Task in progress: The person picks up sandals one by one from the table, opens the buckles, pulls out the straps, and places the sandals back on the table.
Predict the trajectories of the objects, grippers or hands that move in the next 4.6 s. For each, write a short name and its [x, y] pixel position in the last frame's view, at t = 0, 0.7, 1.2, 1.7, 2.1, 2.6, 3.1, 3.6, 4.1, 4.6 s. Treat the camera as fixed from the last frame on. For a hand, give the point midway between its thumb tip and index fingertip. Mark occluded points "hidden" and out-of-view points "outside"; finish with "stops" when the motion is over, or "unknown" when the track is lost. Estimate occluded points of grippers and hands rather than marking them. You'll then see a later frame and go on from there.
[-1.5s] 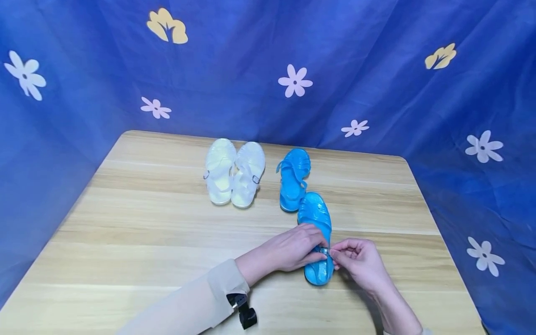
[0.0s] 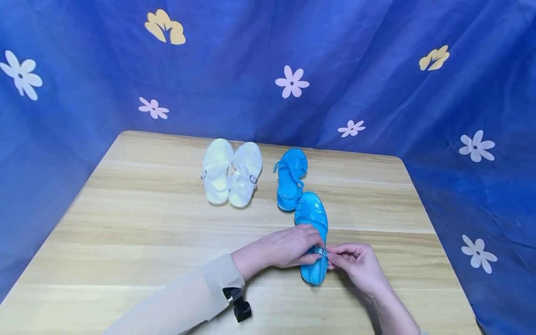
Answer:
left hand: [309, 254] [308, 252] [309, 253] [309, 254] [310, 253] [304, 242] [304, 238] [302, 243] [301, 247] [306, 251]
right hand: [314, 255] [315, 251] [313, 251] [311, 254] [312, 252] [306, 255] [302, 249] [305, 251] stops

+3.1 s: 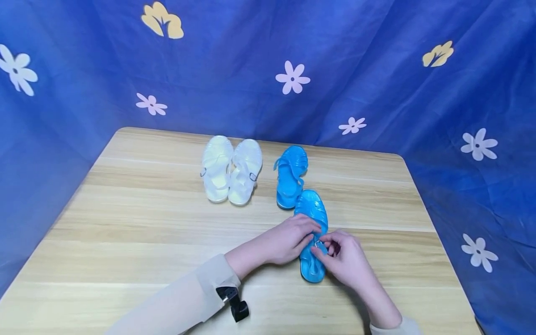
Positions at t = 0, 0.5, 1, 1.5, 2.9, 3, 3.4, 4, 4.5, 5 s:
left hand: [304, 236] [302, 241] [301, 245] [306, 249] [306, 250] [306, 250] [308, 255] [310, 253] stops
right hand: [302, 248] [305, 249] [305, 252] [306, 252] [309, 252] [309, 253] [310, 254] [316, 252] [316, 249] [309, 251]

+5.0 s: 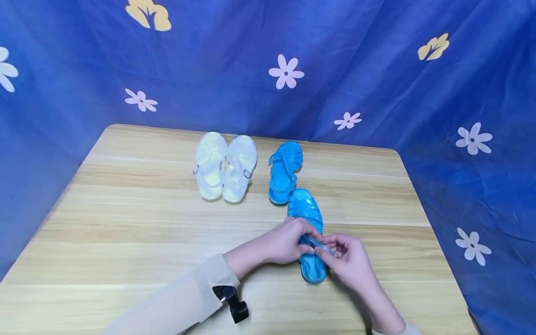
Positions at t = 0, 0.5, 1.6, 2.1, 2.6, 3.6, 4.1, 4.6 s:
blue jelly sandal: [309, 234] [309, 234] [308, 233] [307, 234] [309, 235] [317, 229] [319, 208] [319, 187]
left hand: [307, 247] [304, 245] [278, 226] [278, 223] [278, 237] [301, 251] [304, 223] [300, 195]
right hand: [303, 249] [305, 250] [305, 252] [305, 247] [307, 249] [314, 243] [315, 219] [314, 196]

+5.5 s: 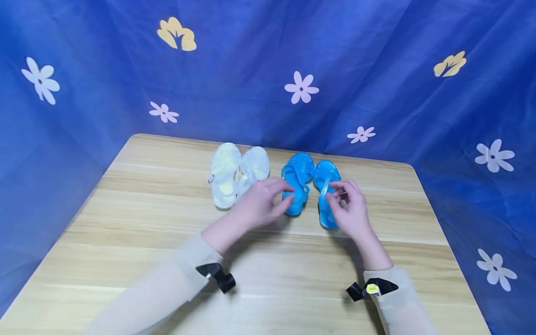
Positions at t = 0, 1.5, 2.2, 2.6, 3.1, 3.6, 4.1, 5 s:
white jelly sandal: [253, 173] [251, 209] [248, 235] stops
left hand: [280, 194] [230, 211] [221, 245] [224, 246] [238, 257] [241, 254] [244, 253] [245, 253]
right hand: [314, 191] [241, 216] [240, 246] [242, 253] [245, 256] [247, 253] stops

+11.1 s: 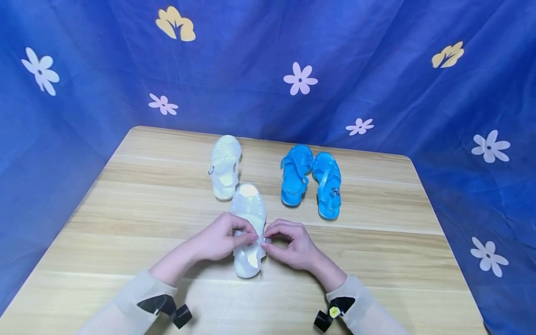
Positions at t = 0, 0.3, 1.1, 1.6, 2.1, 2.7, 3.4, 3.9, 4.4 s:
white jelly sandal: [248, 230] [248, 229] [248, 231] [248, 232] [248, 232] [248, 233] [254, 227] [258, 208] [257, 195]
left hand: [241, 241] [239, 239] [219, 229] [222, 226] [221, 245] [224, 251] [230, 242] [235, 222] [234, 209]
right hand: [249, 244] [252, 244] [254, 245] [250, 245] [246, 250] [244, 253] [249, 246] [254, 225] [253, 210]

